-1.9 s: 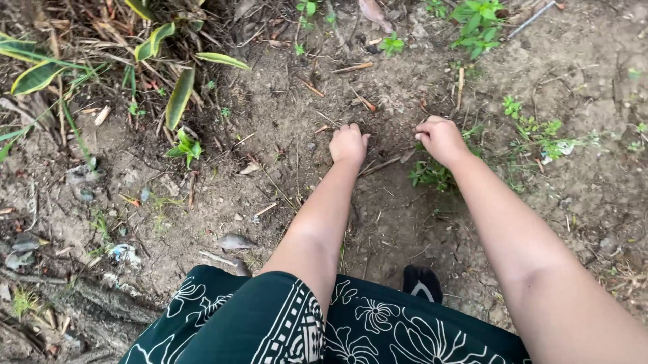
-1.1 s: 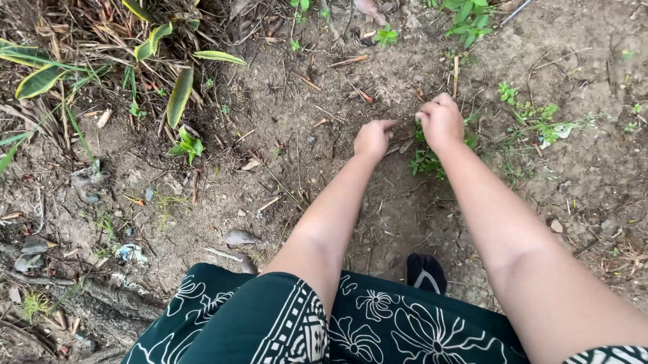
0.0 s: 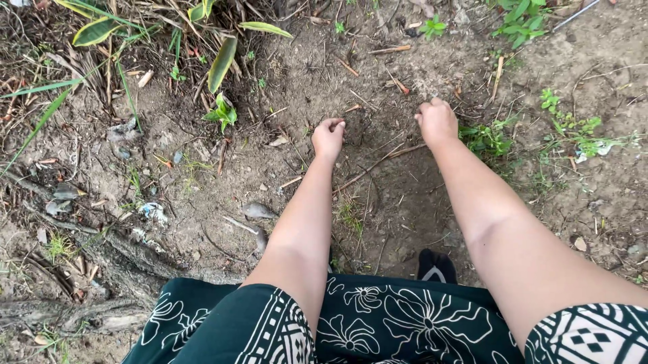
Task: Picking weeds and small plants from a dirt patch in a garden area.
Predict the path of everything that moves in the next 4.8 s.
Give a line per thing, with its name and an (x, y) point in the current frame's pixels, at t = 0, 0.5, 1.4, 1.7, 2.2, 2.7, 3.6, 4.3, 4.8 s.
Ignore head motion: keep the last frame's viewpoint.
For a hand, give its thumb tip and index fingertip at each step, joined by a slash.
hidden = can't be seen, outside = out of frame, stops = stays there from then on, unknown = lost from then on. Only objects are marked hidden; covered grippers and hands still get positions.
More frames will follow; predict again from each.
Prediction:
long thin brown twig: (371, 168) (371, 168) (371, 168) (371, 168) (394, 156) (402, 150) (403, 141) (406, 126) (411, 119)
left hand: (344, 123)/(344, 121) (316, 114)/(317, 112) (331, 179)/(333, 171) (320, 177)/(322, 178) (342, 185)/(342, 186) (361, 178)/(365, 179) (326, 185)/(318, 178) (326, 184)/(324, 189) (350, 152)/(338, 155)
right hand: (418, 114)/(421, 112) (431, 111)/(428, 106) (347, 145)/(343, 144) (342, 158)/(335, 156) (336, 175)/(346, 183) (353, 176)/(359, 179) (346, 160)/(346, 158) (352, 158)/(357, 155) (364, 155)/(374, 153)

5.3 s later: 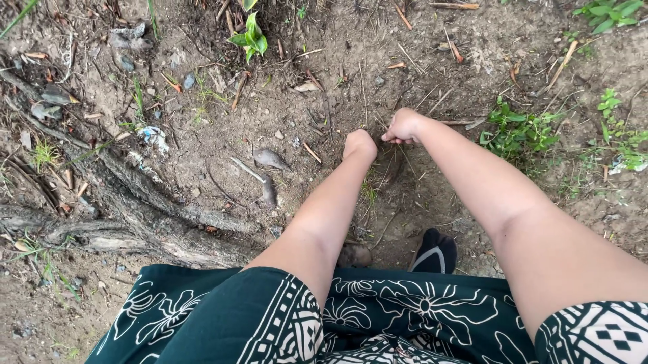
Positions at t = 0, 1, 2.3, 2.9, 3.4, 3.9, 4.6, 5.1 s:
long thin brown twig: (433, 108) (432, 115) (590, 151) (547, 113) stops
wispy fine-leaved weed: (574, 182) (574, 182) (574, 182) (574, 182) (574, 182) (574, 182) (542, 214) (533, 207)
left hand: (363, 142)/(363, 142) (408, 98)/(401, 105) (517, 161)/(505, 157) (533, 149)/(523, 153) (573, 150)/(563, 142) (540, 185)/(541, 181) (525, 208)/(524, 205) (528, 216)/(524, 217)
right hand: (382, 140)/(394, 141) (420, 101)/(426, 108) (562, 161)/(539, 135) (608, 167)/(630, 177) (624, 176)/(618, 166) (607, 179)/(597, 182) (562, 223)/(555, 221) (597, 216)/(587, 209)

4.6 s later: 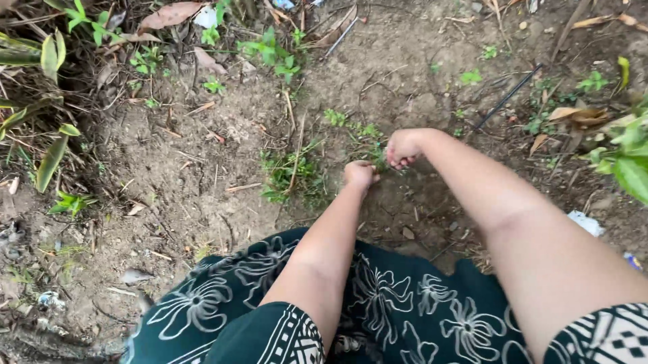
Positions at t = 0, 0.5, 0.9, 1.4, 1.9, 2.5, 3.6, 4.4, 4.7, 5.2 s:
wispy fine-leaved weed: (375, 167) (369, 162) (303, 154) (275, 159) (257, 146) stops
small light green weed sprig: (335, 118) (335, 118) (335, 118) (335, 118) (335, 118) (335, 118) (335, 118) (327, 87) hidden hidden
branching small-leaved weed: (369, 140) (369, 140) (369, 140) (369, 140) (369, 140) (369, 140) (369, 140) (369, 140) (346, 85) (359, 98)
left hand: (374, 168)/(375, 165) (386, 171)/(386, 173) (345, 174)/(345, 176) (315, 176)/(317, 178) (343, 160)/(343, 155) (346, 154)/(348, 153) (299, 99)/(296, 92) (343, 101)/(341, 102) (369, 113)/(371, 110) (381, 122)/(382, 120)
right hand: (397, 164)/(393, 165) (407, 147)/(401, 145) (380, 114)/(378, 113) (341, 144)/(362, 145) (353, 141)/(355, 140) (349, 133)/(355, 139) (343, 83)/(331, 81) (369, 92)/(367, 99) (367, 94)/(373, 105) (374, 103)/(377, 106)

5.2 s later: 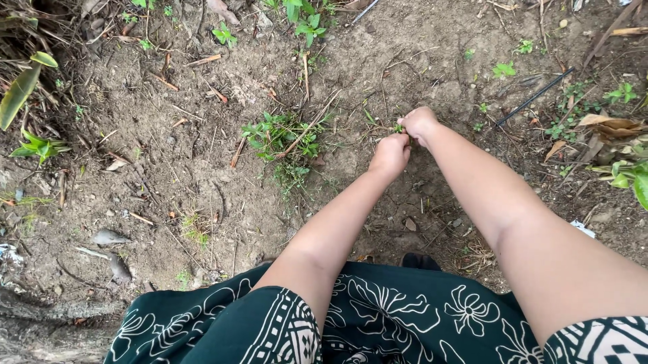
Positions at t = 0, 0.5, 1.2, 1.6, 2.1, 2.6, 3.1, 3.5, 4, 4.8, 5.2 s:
branching small-leaved weed: (399, 128) (404, 135) (379, 143) (367, 144) (355, 145) stops
left hand: (407, 149)/(408, 147) (412, 152)/(408, 149) (370, 111)/(366, 112) (337, 118)/(341, 117) (383, 138)/(381, 137) (392, 138)/(392, 140) (316, 102)/(315, 101) (355, 103)/(350, 99) (418, 189)/(417, 188) (418, 193)/(418, 193) (393, 176)/(395, 174)
right hand: (396, 121)/(399, 124) (407, 125)/(409, 128) (376, 120)/(366, 118) (405, 122)/(396, 121) (388, 129)/(396, 135) (393, 133)/(395, 135) (380, 108)/(377, 118) (409, 127)/(404, 126) (434, 197)/(432, 206) (434, 199)/(430, 196) (414, 185)/(411, 185)

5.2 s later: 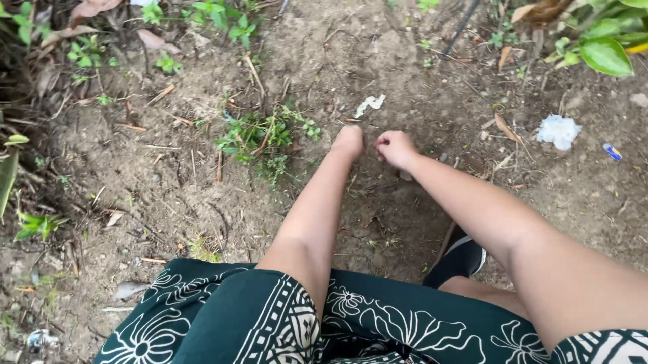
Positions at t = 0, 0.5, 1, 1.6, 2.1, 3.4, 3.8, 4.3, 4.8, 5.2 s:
left hand: (358, 146)/(360, 144) (388, 169)/(394, 156) (390, 159)/(392, 160) (307, 113)/(304, 108) (286, 118)/(287, 118) (280, 140)/(269, 154) (239, 100)/(222, 97) (254, 93)/(254, 88) (259, 89)/(255, 81) (268, 95)/(264, 86)
right hand: (377, 146)/(375, 147) (392, 143)/(387, 138) (389, 144)/(385, 139) (330, 120)/(325, 124) (295, 118)/(292, 112) (249, 77)/(246, 80) (256, 52)/(251, 56) (269, 72)/(267, 77) (257, 77)/(266, 76) (268, 83)/(273, 84)

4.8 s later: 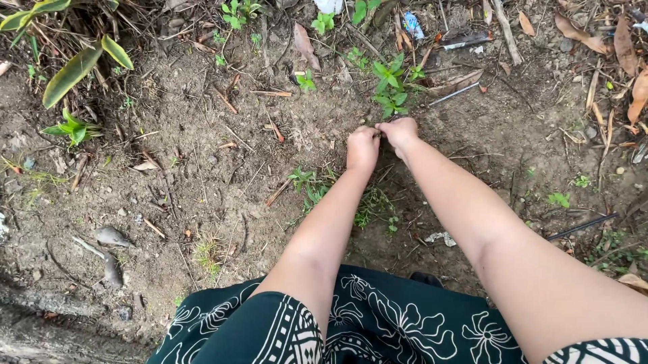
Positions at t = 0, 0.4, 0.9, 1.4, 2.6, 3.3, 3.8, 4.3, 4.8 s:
broad-leaved green weed: (390, 86) (390, 86) (390, 86) (390, 86) (390, 86) (390, 86) (374, 75) (374, 107) (379, 111)
left hand: (376, 138)/(378, 130) (377, 146)/(379, 137) (360, 164)/(359, 163) (344, 142)/(342, 137) (362, 94)/(362, 101) (362, 157)/(360, 155) (357, 159)/(351, 155) (363, 94)/(364, 104) (376, 97)/(369, 96)
right hand: (376, 124)/(383, 128) (380, 135)/(383, 138) (363, 159)/(363, 163) (379, 135)/(375, 133) (360, 86)/(362, 86) (358, 143)/(353, 147) (369, 109)/(364, 101) (380, 97)/(380, 97) (378, 103)/(378, 103)

